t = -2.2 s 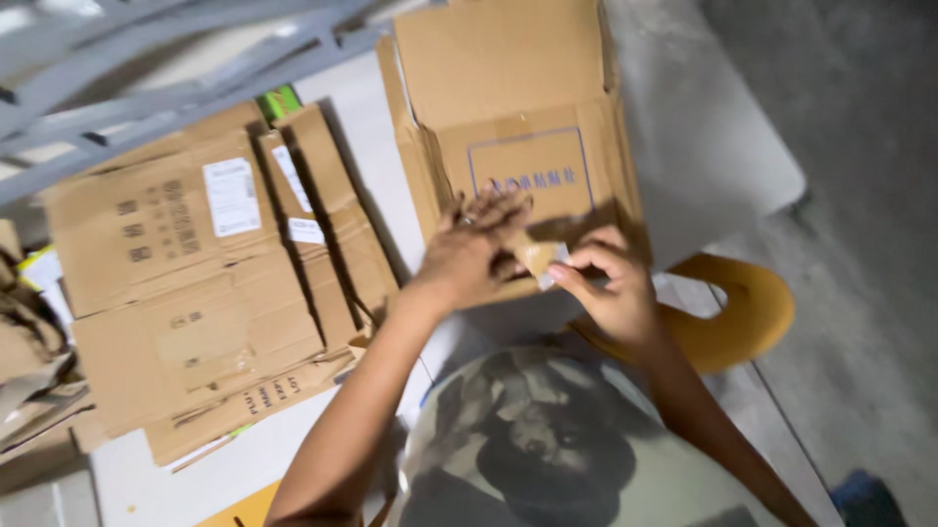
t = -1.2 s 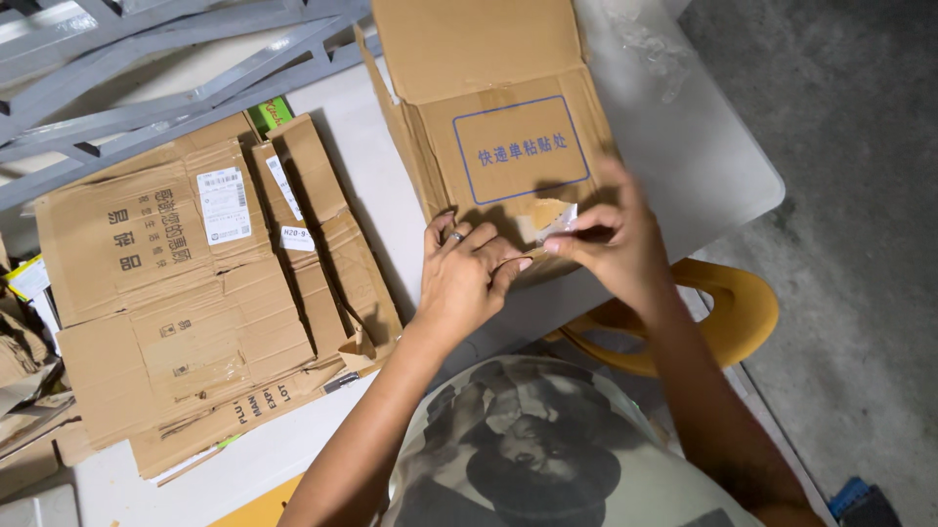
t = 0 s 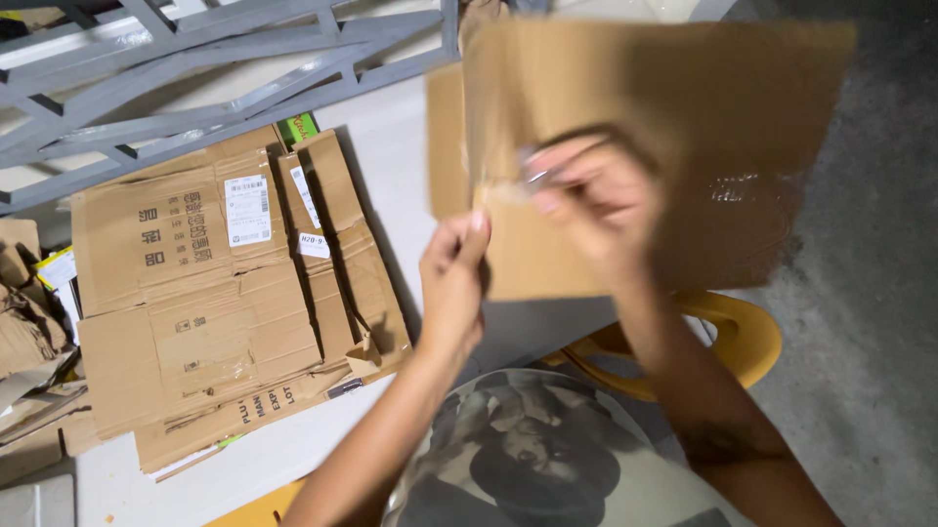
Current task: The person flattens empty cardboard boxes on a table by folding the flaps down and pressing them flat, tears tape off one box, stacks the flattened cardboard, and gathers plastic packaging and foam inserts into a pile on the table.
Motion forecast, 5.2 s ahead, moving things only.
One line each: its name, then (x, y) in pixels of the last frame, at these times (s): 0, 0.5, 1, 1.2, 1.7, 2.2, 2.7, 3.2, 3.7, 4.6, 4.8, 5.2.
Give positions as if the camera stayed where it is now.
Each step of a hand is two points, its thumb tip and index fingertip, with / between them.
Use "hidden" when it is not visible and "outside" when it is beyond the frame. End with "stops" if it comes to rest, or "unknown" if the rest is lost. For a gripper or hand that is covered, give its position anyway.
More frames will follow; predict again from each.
brown cardboard box with blue print: (630, 158) (599, 174) (592, 166) (588, 167) (524, 180) (508, 183) (519, 205) (431, 191) (417, 190) (454, 168) (442, 171) (469, 163)
strip of clear packing tape: (520, 179) (461, 241) (491, 234) (496, 233) (471, 239) (488, 218) (571, 199) (638, 183) (617, 189) (589, 246) (572, 260) (577, 228)
left hand: (480, 226)/(486, 233) (460, 208)/(461, 233) (468, 234)/(470, 257) (460, 249)/(461, 260) (365, 251)/(384, 261) (376, 244)/(380, 280) (369, 238)/(369, 263) (299, 277)/(308, 299) (301, 307)/(290, 316) (526, 275)/(465, 211) (536, 273)/(472, 205) (489, 282)/(468, 217)
right hand: (546, 196)/(564, 186) (479, 245)/(498, 242) (517, 228)/(522, 176) (541, 206)/(553, 180) (549, 237)/(541, 207) (559, 198)/(560, 199) (690, 161)/(691, 159) (690, 190)/(706, 167) (698, 193)/(690, 192) (610, 245)/(615, 248) (612, 235)/(603, 261) (568, 257)/(592, 213)

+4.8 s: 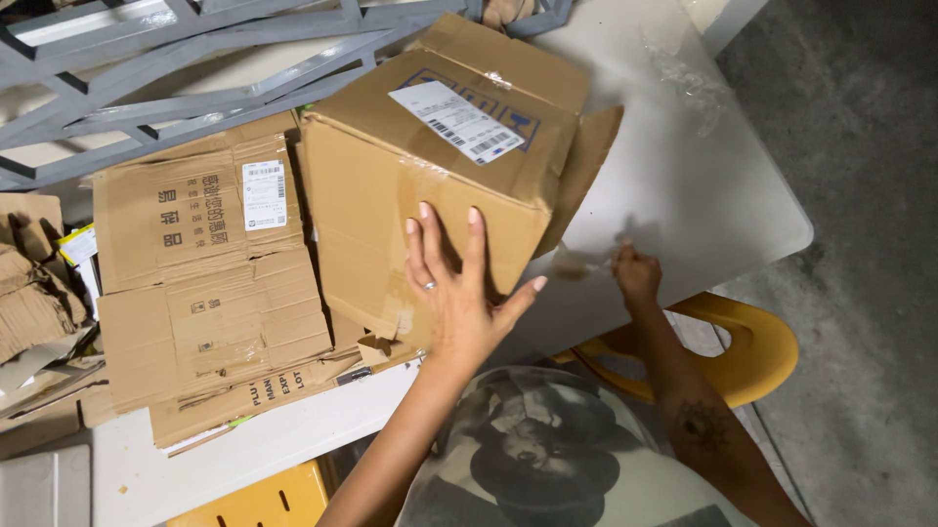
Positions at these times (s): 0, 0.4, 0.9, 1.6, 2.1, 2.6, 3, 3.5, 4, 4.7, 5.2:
brown cardboard box with blue print: (447, 176) (474, 169) (435, 151) (487, 209) (471, 228) (471, 233) (476, 244) (474, 246) (479, 254) (478, 253) (482, 231)
strip of clear packing tape: (579, 266) (583, 239) (610, 307) (610, 307) (610, 307) hidden hidden hidden hidden hidden hidden
left hand: (539, 282)/(476, 213) (491, 290)/(471, 224) (449, 278)/(331, 213) (508, 321)/(388, 218) (485, 280)/(362, 230) (476, 288)/(362, 229) (481, 300)/(369, 242) (475, 304)/(378, 250) (476, 309)/(386, 262) (488, 309)/(379, 257) (465, 282)/(380, 261)
right hand: (623, 241)/(612, 267) (574, 264)/(601, 220) (514, 230)/(513, 216) (509, 259)/(587, 191) (502, 268)/(572, 201) (504, 272)/(574, 204) (480, 273)/(568, 183) (478, 276)/(555, 174) (474, 283)/(513, 181) (489, 265)/(551, 176) (517, 230)/(581, 171)

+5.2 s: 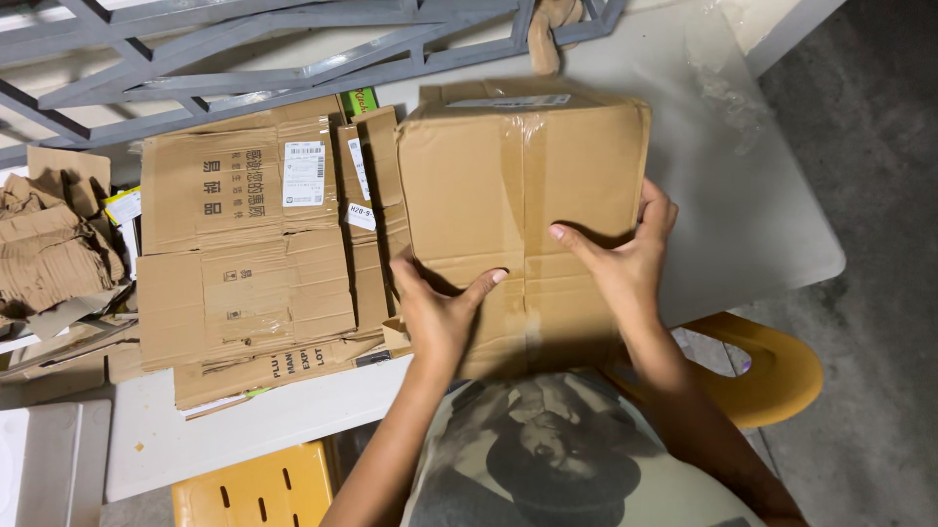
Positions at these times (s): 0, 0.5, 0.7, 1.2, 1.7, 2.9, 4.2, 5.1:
brown cardboard box with blue print: (522, 227) (512, 173) (528, 173) (529, 173) (574, 230) (544, 256) (547, 269) (557, 268)
left hand: (500, 276)/(418, 248) (495, 300)/(441, 270) (506, 310)/(437, 246) (505, 305)/(428, 232) (513, 175)/(411, 107) (548, 295)/(475, 203) (544, 321)/(488, 219) (544, 321)/(518, 234)
right hand: (556, 229)/(627, 177) (577, 273)/(636, 238) (578, 297)/(624, 242) (583, 290)/(648, 213) (621, 171)/(716, 80) (548, 273)/(620, 185) (539, 278)/(576, 227) (573, 260)/(589, 262)

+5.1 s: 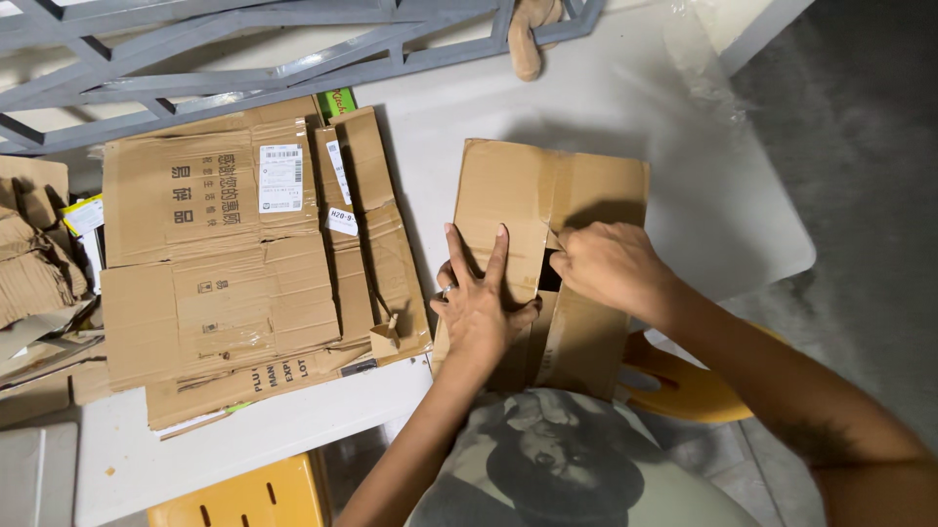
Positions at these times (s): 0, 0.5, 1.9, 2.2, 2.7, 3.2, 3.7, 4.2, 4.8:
brown cardboard box with blue print: (545, 263) (546, 265) (540, 252) (523, 256) (540, 227) (539, 203) (551, 196) (542, 195) (559, 199)
left hand: (535, 318)/(505, 231) (538, 316)/(505, 232) (482, 291)/(507, 252) (505, 254)/(500, 210) (534, 161)/(489, 98) (548, 243)/(519, 208) (565, 285)/(531, 254) (569, 270)/(529, 262) (597, 299)/(575, 271)
right hand: (562, 255)/(577, 257) (549, 237)/(568, 240) (548, 189)/(552, 202) (532, 207)/(542, 211) (563, 204)/(578, 218) (595, 266)/(606, 264) (586, 234)/(599, 191) (591, 222)/(592, 204) (606, 253)/(607, 224)

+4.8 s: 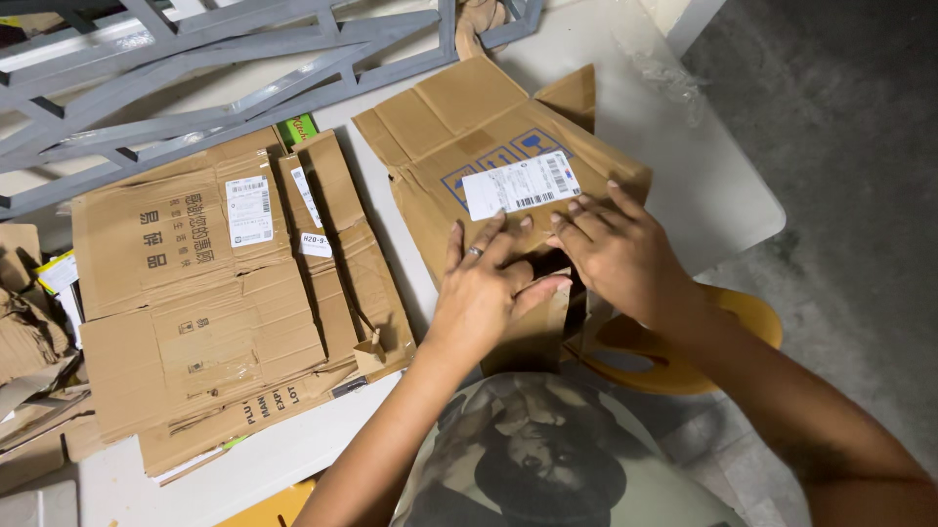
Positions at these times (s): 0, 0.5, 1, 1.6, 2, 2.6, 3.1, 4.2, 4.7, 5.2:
brown cardboard box with blue print: (513, 198) (509, 196) (501, 195) (504, 193) (510, 192) (515, 191) (528, 190) (541, 180) (513, 183) (504, 201)
left hand: (562, 290)/(539, 265) (561, 297)/(520, 292) (540, 269)/(505, 266) (532, 271)/(499, 266) (552, 304)/(516, 299) (555, 296)/(525, 291) (555, 298)/(522, 295) (444, 264)/(416, 272) (388, 276)/(366, 210) (422, 263)/(385, 254)
right hand: (566, 243)/(563, 215) (601, 216)/(598, 212) (612, 241)/(610, 234) (553, 277)/(585, 212) (580, 244)/(595, 213) (595, 244)/(593, 227) (600, 241)/(598, 236) (759, 178)/(757, 192) (604, 244)/(608, 243) (485, 311)/(473, 284)

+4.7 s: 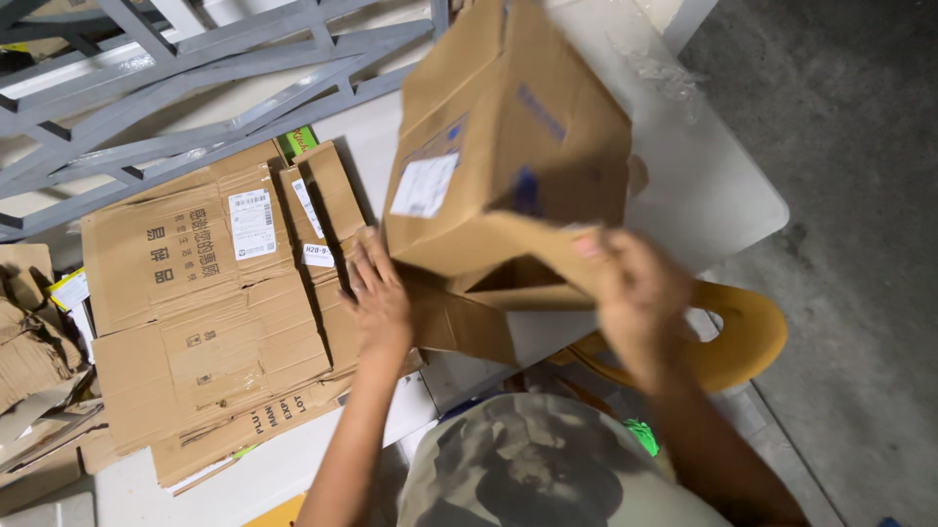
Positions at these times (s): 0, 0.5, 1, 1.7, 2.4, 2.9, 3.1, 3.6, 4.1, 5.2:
brown cardboard box with blue print: (506, 183) (497, 201) (511, 183) (501, 201) (469, 214) (427, 242) (431, 242) (477, 270) (520, 226) (509, 230)
left hand: (386, 277)/(362, 211) (419, 263)/(382, 255) (411, 285)/(398, 238) (349, 262)/(363, 258) (284, 276)/(288, 272) (272, 340)/(302, 322) (341, 334)/(356, 335) (423, 321)/(397, 313) (445, 301)/(412, 282) (317, 397)/(343, 402)
right hand: (595, 243)/(599, 241) (477, 310)/(463, 284) (536, 271)/(507, 240) (550, 242)/(651, 167) (678, 252)/(696, 185) (571, 334)/(571, 309) (563, 294)/(575, 298) (587, 323)/(576, 309) (540, 323)/(527, 320) (350, 330)/(367, 327)

